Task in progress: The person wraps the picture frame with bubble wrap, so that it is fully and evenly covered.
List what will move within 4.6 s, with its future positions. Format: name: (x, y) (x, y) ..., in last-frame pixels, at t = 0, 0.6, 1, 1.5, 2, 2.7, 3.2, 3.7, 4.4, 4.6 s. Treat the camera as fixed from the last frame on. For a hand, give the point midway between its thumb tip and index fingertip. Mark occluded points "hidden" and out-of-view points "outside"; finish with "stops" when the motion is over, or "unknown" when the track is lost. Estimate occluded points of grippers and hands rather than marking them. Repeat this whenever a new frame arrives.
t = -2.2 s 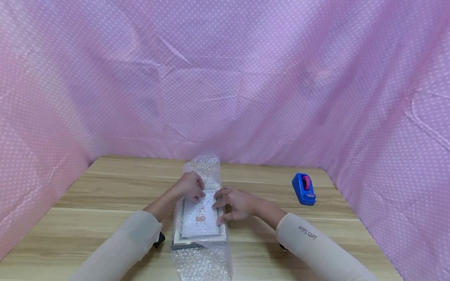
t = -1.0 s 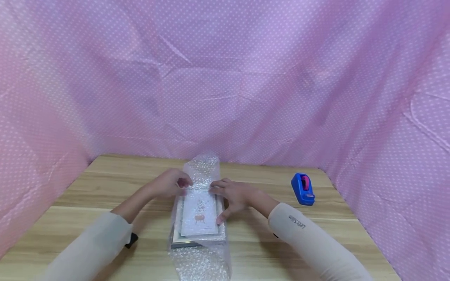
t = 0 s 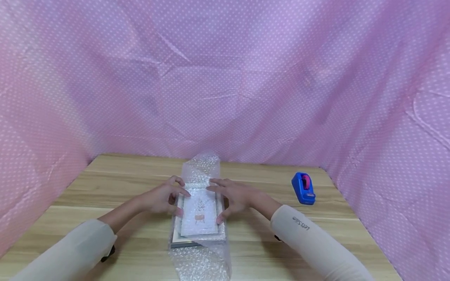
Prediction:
white picture frame: (200, 214) (200, 214) (200, 214) (211, 214) (222, 214) stops
clear bubble wrap sheet: (200, 216) (201, 216) (201, 216) (211, 217) (223, 216) (224, 215) (224, 214) (224, 214) (224, 220) (224, 220)
left hand: (184, 208) (190, 210) (192, 210) (203, 210) (216, 211) unknown
right hand: (209, 205) (209, 206) (210, 208) (221, 209) (232, 207) (237, 173) (232, 180) (229, 167) (239, 197) (239, 199)

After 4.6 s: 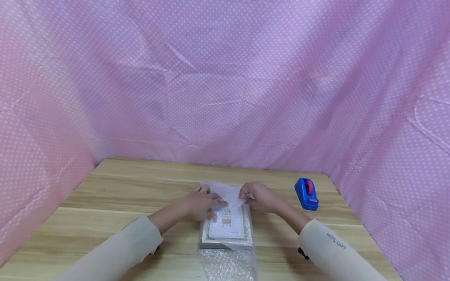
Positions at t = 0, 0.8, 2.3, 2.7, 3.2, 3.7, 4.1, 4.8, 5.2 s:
left hand: (221, 214) (213, 218) (220, 207) (222, 210) stops
right hand: (243, 203) (241, 222) (233, 215) (234, 217) (236, 214) (241, 258) (242, 266) (243, 256) (248, 239)

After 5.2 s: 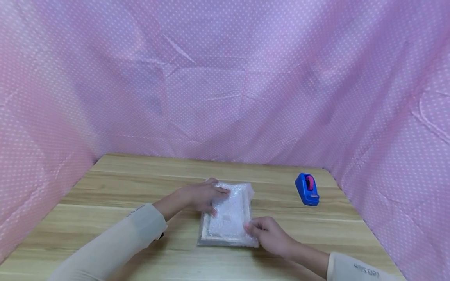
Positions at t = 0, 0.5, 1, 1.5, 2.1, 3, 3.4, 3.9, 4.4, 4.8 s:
right hand: (248, 236) (245, 230) (246, 229) (245, 229) (244, 228) (244, 229) (247, 228) (251, 228) (299, 193) (316, 195)

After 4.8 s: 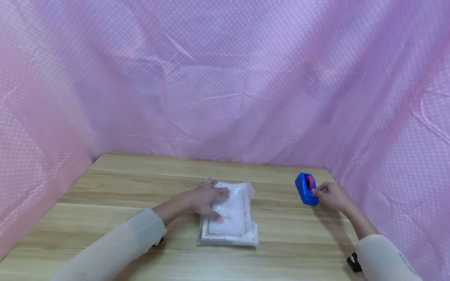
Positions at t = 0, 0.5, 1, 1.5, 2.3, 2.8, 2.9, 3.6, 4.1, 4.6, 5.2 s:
piece of clear tape: hidden hidden hidden hidden (315, 199) (318, 203) (318, 205) (300, 202) (254, 198) (241, 187) (237, 207)
right hand: (316, 194) (312, 195) (316, 192) (317, 194) (316, 202) (320, 213) (320, 215) (299, 208) (254, 200) (235, 191) (234, 210)

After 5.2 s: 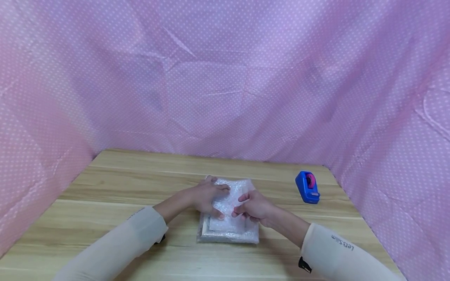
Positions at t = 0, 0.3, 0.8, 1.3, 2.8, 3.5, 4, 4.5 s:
right hand: (234, 208) (234, 213) (230, 216) (237, 213) (232, 215) (233, 214) (234, 218) (238, 218)

